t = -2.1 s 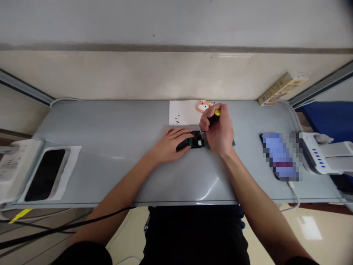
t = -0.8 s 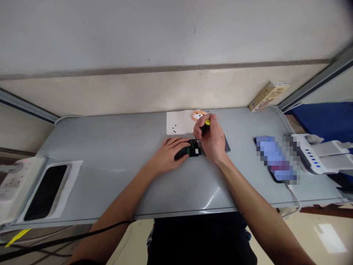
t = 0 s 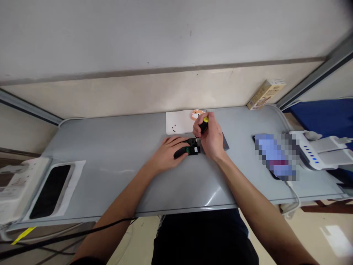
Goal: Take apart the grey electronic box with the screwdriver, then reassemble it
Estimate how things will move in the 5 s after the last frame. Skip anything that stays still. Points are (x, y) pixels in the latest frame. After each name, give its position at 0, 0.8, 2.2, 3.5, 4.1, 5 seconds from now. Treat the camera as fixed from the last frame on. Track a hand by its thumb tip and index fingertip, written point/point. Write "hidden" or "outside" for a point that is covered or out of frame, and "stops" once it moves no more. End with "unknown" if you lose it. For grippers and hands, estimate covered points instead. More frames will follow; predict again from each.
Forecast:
black and yellow screwdriver: (203, 127) (204, 126) (205, 126) (204, 125) (205, 125) (193, 136)
left hand: (187, 153)/(191, 147) (187, 154)/(192, 147) (187, 152)/(192, 144) (187, 152)/(191, 143) (187, 152)/(191, 143) (164, 146)/(171, 138)
right hand: (214, 111)/(200, 124) (215, 110)/(202, 125) (215, 110)/(203, 124) (224, 108)/(203, 122) (223, 108)/(202, 123) (198, 122)/(195, 138)

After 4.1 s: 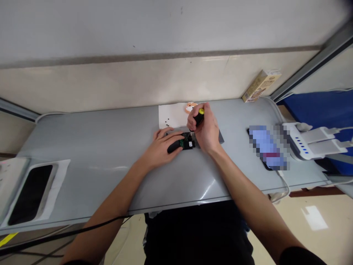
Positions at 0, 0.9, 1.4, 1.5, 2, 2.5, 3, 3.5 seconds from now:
black and yellow screwdriver: (199, 119) (187, 131) (203, 123) (205, 119) (242, 112) (240, 113) (219, 120) (209, 124)
green circuit board: (187, 141) (187, 141) (187, 141) (187, 141) (187, 141) (187, 141) (182, 140) (191, 165)
left hand: (181, 147)/(185, 138) (156, 141)/(163, 133) (180, 147)/(180, 142) (179, 143)/(179, 143) (186, 117)/(183, 118) (186, 123)/(185, 120) (183, 146)/(187, 132) (192, 173)/(198, 159)
right hand: (218, 99)/(196, 116) (192, 114)/(188, 132) (214, 103)/(211, 121) (217, 103)/(214, 120) (259, 98)/(250, 109) (253, 98)/(240, 110) (212, 119)/(210, 122) (203, 123)/(202, 124)

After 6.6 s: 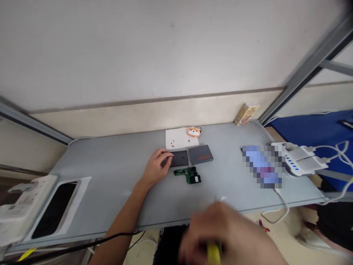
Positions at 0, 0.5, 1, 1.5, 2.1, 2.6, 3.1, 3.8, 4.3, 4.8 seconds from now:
black and yellow screwdriver: (214, 249) (209, 157) (212, 158) (213, 158) (202, 180) (200, 180) (198, 169) (187, 155) (189, 158) (205, 144)
green circuit board: (190, 174) (190, 174) (190, 174) (190, 174) (188, 173) (189, 172) (186, 164) (179, 155) (180, 157) (183, 157)
left hand: (170, 158)/(174, 156) (184, 174)/(189, 170) (168, 157)/(170, 157) (168, 157)/(169, 158) (162, 155)/(163, 155) (162, 157)/(165, 154) (163, 156)/(166, 153) (165, 156)/(167, 153) (166, 156)/(168, 155) (164, 153)/(166, 151)
right hand: (196, 222)/(181, 219) (203, 156)/(203, 151) (205, 156)/(204, 154) (205, 156)/(205, 153) (195, 180)/(192, 175) (193, 182)/(190, 175) (189, 173)/(187, 166) (181, 162)/(179, 155) (183, 165)/(180, 156) (199, 141)/(194, 138)

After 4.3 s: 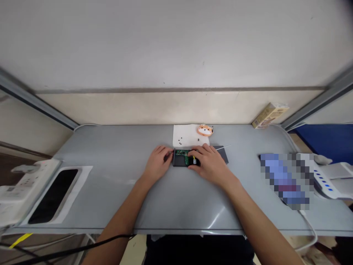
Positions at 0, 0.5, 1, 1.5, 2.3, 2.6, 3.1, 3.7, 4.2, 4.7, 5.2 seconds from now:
black and yellow screwdriver: (197, 158) (220, 145) (228, 139) (219, 139) (224, 138) (222, 139) (227, 138) (222, 142) (220, 143) (215, 145) (212, 147)
left hand: (172, 153)/(174, 152) (171, 150)/(172, 147) (194, 164)/(196, 149) (191, 164)/(195, 150) (191, 164)/(195, 153) (192, 164)/(194, 155) (192, 164)/(194, 153) (188, 152)/(188, 148) (187, 152)/(188, 152) (192, 160)/(193, 154) (191, 164)/(194, 149)
right hand: (190, 165)/(188, 154) (213, 141)/(208, 137) (236, 130)/(225, 137) (221, 133)/(216, 137) (234, 129)/(222, 136) (232, 128)/(221, 137) (239, 127)/(226, 136) (234, 130)/(222, 140) (230, 130)/(220, 141) (218, 139)/(216, 140) (210, 144)/(210, 144)

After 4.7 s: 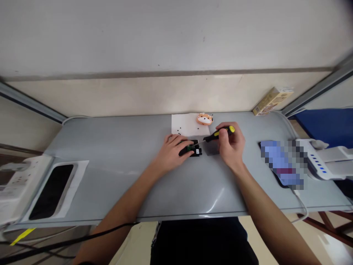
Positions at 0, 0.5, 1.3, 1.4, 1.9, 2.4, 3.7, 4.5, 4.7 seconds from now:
black and yellow screwdriver: (217, 135) (213, 138) (213, 136) (213, 137) (217, 135) (218, 135) (205, 133) (207, 129) (210, 131)
right hand: (220, 128)/(217, 130) (211, 134)/(211, 134) (212, 133)/(212, 133) (213, 132)/(212, 133) (228, 125)/(219, 130) (228, 126)/(220, 130) (198, 131)/(201, 132) (217, 113)/(208, 123) (214, 116)/(216, 126)

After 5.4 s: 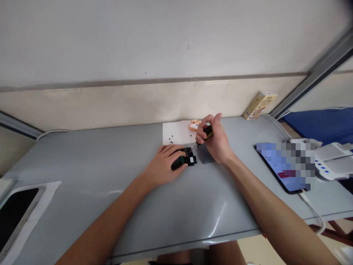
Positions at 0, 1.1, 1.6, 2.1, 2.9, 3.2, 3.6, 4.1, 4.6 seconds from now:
right hand: (214, 113)/(204, 126) (210, 116)/(201, 128) (208, 115)/(203, 126) (203, 118)/(206, 129) (209, 117)/(205, 125) (213, 112)/(200, 124) (204, 119)/(209, 130) (204, 122)/(207, 129) (205, 119)/(204, 131)

